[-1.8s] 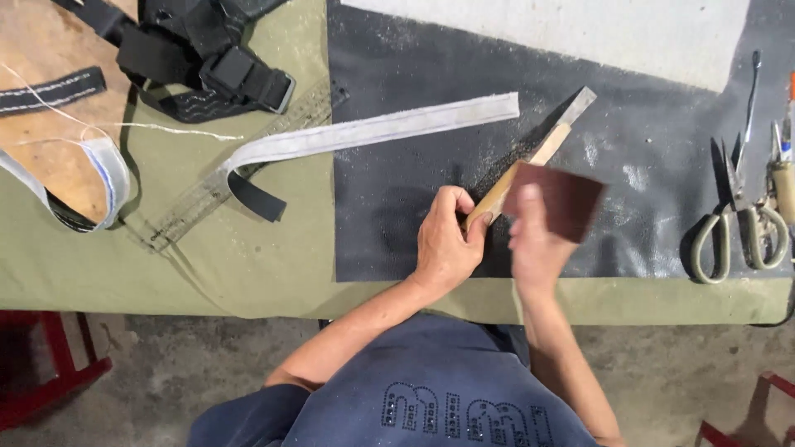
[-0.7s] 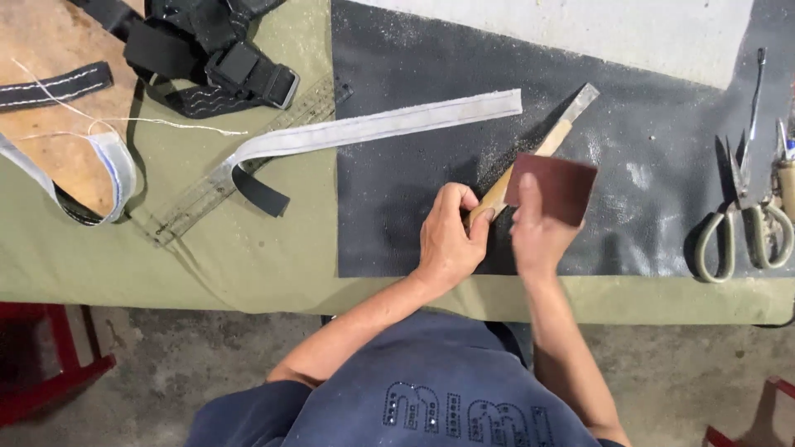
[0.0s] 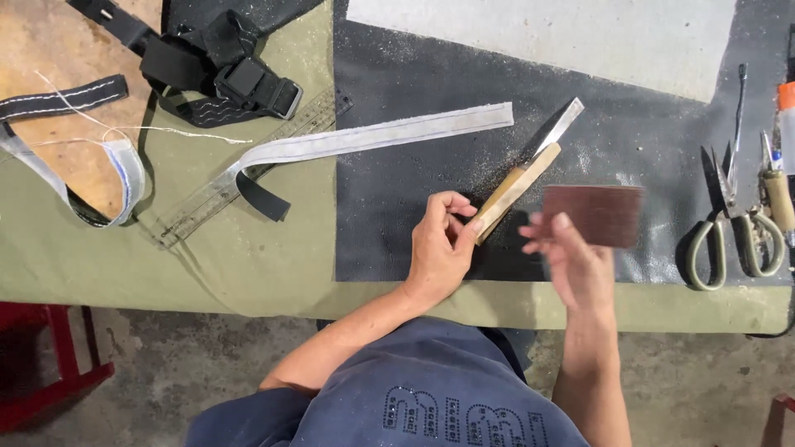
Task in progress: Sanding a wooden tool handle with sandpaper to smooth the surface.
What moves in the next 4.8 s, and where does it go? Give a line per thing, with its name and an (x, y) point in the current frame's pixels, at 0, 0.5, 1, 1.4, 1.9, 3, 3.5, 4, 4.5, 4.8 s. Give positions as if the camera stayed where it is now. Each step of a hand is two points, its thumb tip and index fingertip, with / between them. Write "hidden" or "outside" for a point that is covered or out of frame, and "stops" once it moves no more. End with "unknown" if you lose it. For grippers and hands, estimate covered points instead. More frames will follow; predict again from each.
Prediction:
reddish-brown sandpaper: (593, 216) (604, 150) (544, 194) (527, 197) (588, 149) (557, 184) (534, 205) (580, 163) (553, 168) (593, 149)
long thin tan strip: (494, 212) (512, 209) (508, 198) (510, 199) (511, 199) (511, 194) stops
left hand: (476, 221)/(462, 207) (478, 232)/(474, 220) (481, 228)/(469, 212) (481, 227)/(467, 202) (481, 226)/(467, 206) (479, 231)/(473, 218) (484, 227)/(474, 212) (482, 228)/(471, 216) (476, 230)/(463, 218) (477, 229)/(463, 216)
right hand: (558, 215)/(548, 215) (571, 150)/(580, 139) (517, 183)/(525, 224) (500, 189)/(509, 225) (563, 147)/(563, 165) (532, 188)/(531, 214) (508, 207)/(512, 228) (554, 155)/(549, 183) (526, 154)/(528, 205) (566, 146)/(560, 185)

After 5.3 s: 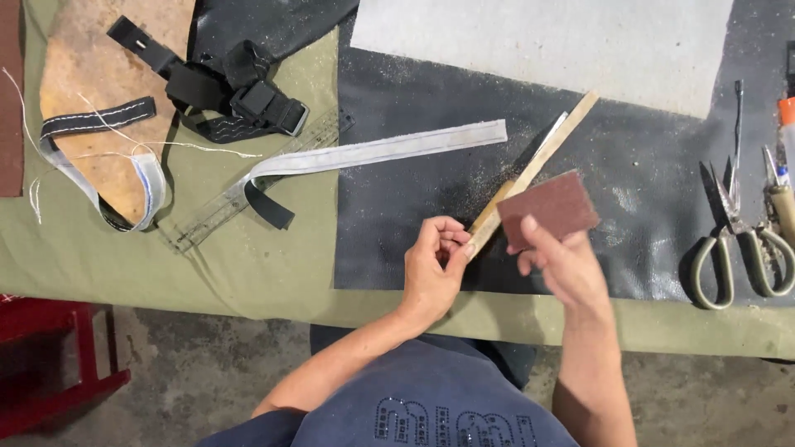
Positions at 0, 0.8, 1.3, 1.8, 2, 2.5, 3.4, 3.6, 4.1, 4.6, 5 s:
reddish-brown sandpaper: (548, 211) (565, 194) (512, 211) (554, 171) (516, 216) (587, 202) (585, 162) (536, 190) (571, 160) (519, 207) (530, 193)
long thin tan strip: (509, 200) (554, 153) (547, 149) (560, 139) (555, 149) (560, 153) (550, 140) (554, 136) (574, 123) (558, 133) (564, 130)
left hand: (470, 246)/(458, 231) (471, 239)/(467, 228) (468, 239)/(457, 226) (475, 245)/(461, 234) (474, 243)/(459, 231) (471, 242)/(456, 232) (471, 244)/(456, 236) (472, 243)/(457, 235) (491, 252)/(479, 238) (477, 235)/(464, 223) (474, 241)/(458, 225)
right hand: (519, 214)/(523, 205) (538, 188)/(542, 196) (484, 211)/(492, 250) (528, 177)/(534, 217) (495, 227)/(509, 265) (560, 198)/(559, 223) (557, 162)/(554, 204) (513, 188)/(519, 231) (542, 168)/(542, 166) (498, 220)/(511, 254) (509, 194)/(518, 238)

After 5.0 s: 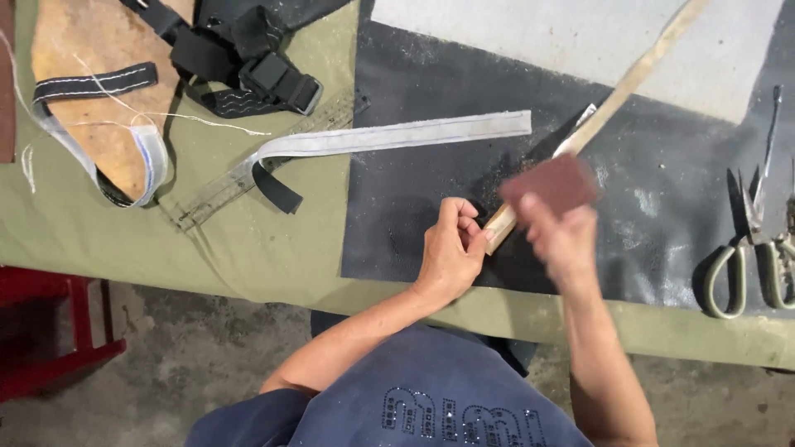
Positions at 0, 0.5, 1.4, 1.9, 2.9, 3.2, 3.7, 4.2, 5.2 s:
reddish-brown sandpaper: (549, 189) (582, 168) (585, 187) (583, 193) (608, 177) (597, 177) (577, 184) (600, 187) (593, 184)
long thin tan strip: (594, 125) (598, 117) (632, 153) (605, 135) (618, 130) (614, 136) (611, 125) (610, 139) (624, 148)
left hand: (487, 235)/(472, 218) (482, 237)/(472, 221) (494, 245)/(496, 249) (491, 237)/(484, 221) (494, 242)/(481, 212) (494, 243)/(482, 217) (492, 240)/(483, 224) (484, 244)/(472, 217) (486, 237)/(472, 221)
right hand: (527, 189)/(533, 235) (555, 161)/(554, 207) (556, 194)/(562, 188) (555, 189)/(551, 200) (580, 180)/(576, 194) (571, 171)/(570, 182) (546, 184)/(550, 189) (571, 185)/(566, 204) (564, 182)/(558, 221)

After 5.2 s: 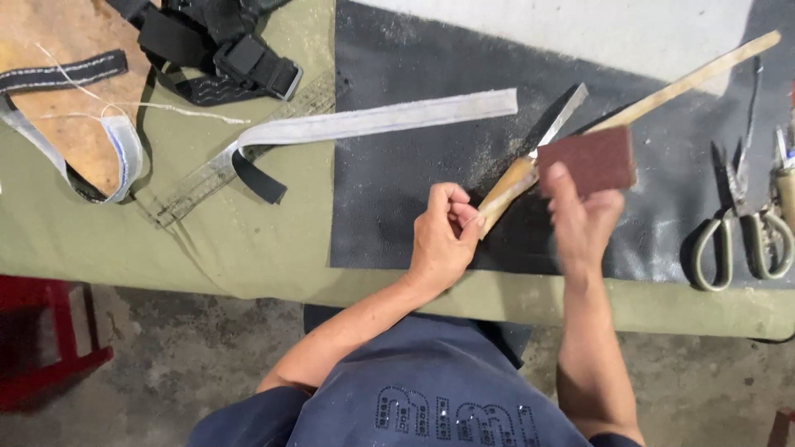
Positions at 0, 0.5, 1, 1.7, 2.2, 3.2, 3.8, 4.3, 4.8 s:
reddish-brown sandpaper: (585, 161) (532, 184) (590, 165) (592, 167) (538, 206) (662, 182) (682, 185) (669, 166) (579, 189)
long thin tan strip: (615, 122) (618, 132) (612, 122) (631, 125) (634, 133) (636, 160) (628, 181) (609, 173) (616, 172)
wooden-handled chisel: (528, 158) (528, 158) (528, 158) (528, 158) (528, 158) (528, 158) (528, 158) (528, 158) (502, 135)
left hand: (478, 220)/(464, 203) (469, 221)/(456, 206) (457, 217)/(455, 204) (466, 216)/(462, 203) (509, 219)/(491, 233) (483, 239)/(471, 271) (479, 239)/(472, 272) (456, 238)/(448, 273) (460, 249)/(449, 281)
right hand: (556, 160)/(550, 201) (505, 186)/(512, 209) (563, 163)/(557, 187) (566, 165)/(561, 184) (510, 214)/(517, 203) (631, 172)/(636, 162) (655, 177)/(653, 174) (640, 159)/(646, 159) (552, 191)/(566, 175)

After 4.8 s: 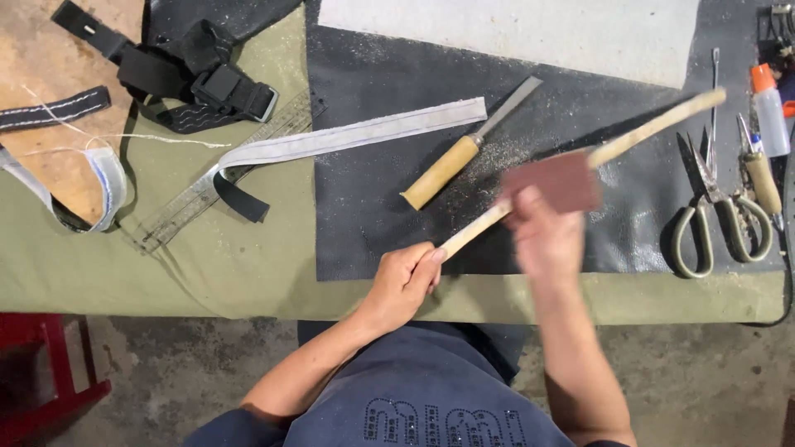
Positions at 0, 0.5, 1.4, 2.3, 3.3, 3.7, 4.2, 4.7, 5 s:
reddish-brown sandpaper: (550, 186) (635, 145) (608, 196) (598, 174) (489, 221) (561, 156) (566, 194) (600, 211) (531, 196)
long thin tan strip: (579, 166) (548, 186) (547, 138) (544, 189) (533, 167) (499, 193) (458, 245) (484, 208) (480, 221)
left hand: (439, 252)/(431, 285) (450, 267)/(465, 257) (459, 245)/(471, 258) (437, 255)/(447, 269) (447, 241)/(455, 264) (413, 271)/(426, 290) (438, 271)/(433, 229) (467, 230)/(473, 246) (468, 237)/(475, 254)
right hand: (525, 190)/(537, 173) (601, 152)/(616, 128) (592, 190)/(569, 179) (566, 173)/(583, 160) (464, 236)/(473, 213) (536, 162)/(556, 141) (541, 197)/(555, 181) (591, 205)/(559, 196) (506, 205)/(522, 182)

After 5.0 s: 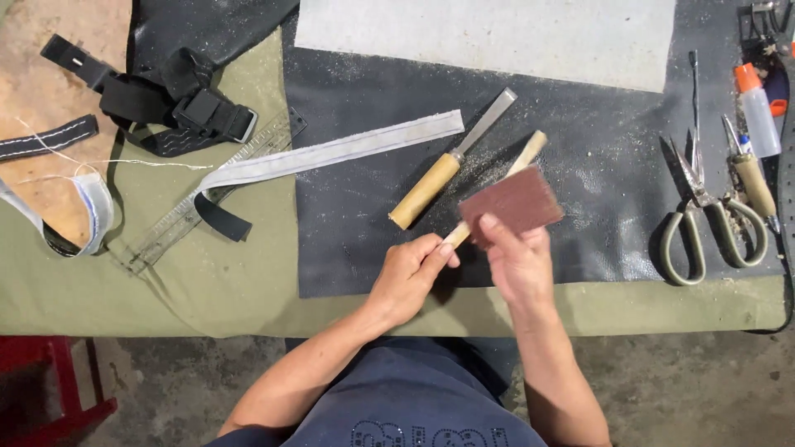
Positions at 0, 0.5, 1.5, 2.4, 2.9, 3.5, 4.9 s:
reddish-brown sandpaper: (511, 207) (510, 220) (557, 173) (471, 250) (485, 277) (476, 248) (548, 195)
long thin tan strip: (458, 235) (447, 231) (444, 249) (453, 223) (450, 237) (444, 254) (424, 243)
left hand: (446, 251)/(454, 267) (431, 250)/(442, 268) (419, 270)/(427, 288) (447, 239)/(453, 242) (465, 255)/(465, 234) (435, 263)/(438, 281) (402, 263)/(413, 284)
right hand: (486, 217)/(501, 194) (490, 236)/(492, 214) (534, 180)/(549, 162) (474, 260)/(484, 250) (495, 283)/(489, 250) (460, 244)/(464, 236) (533, 200)/(557, 200)

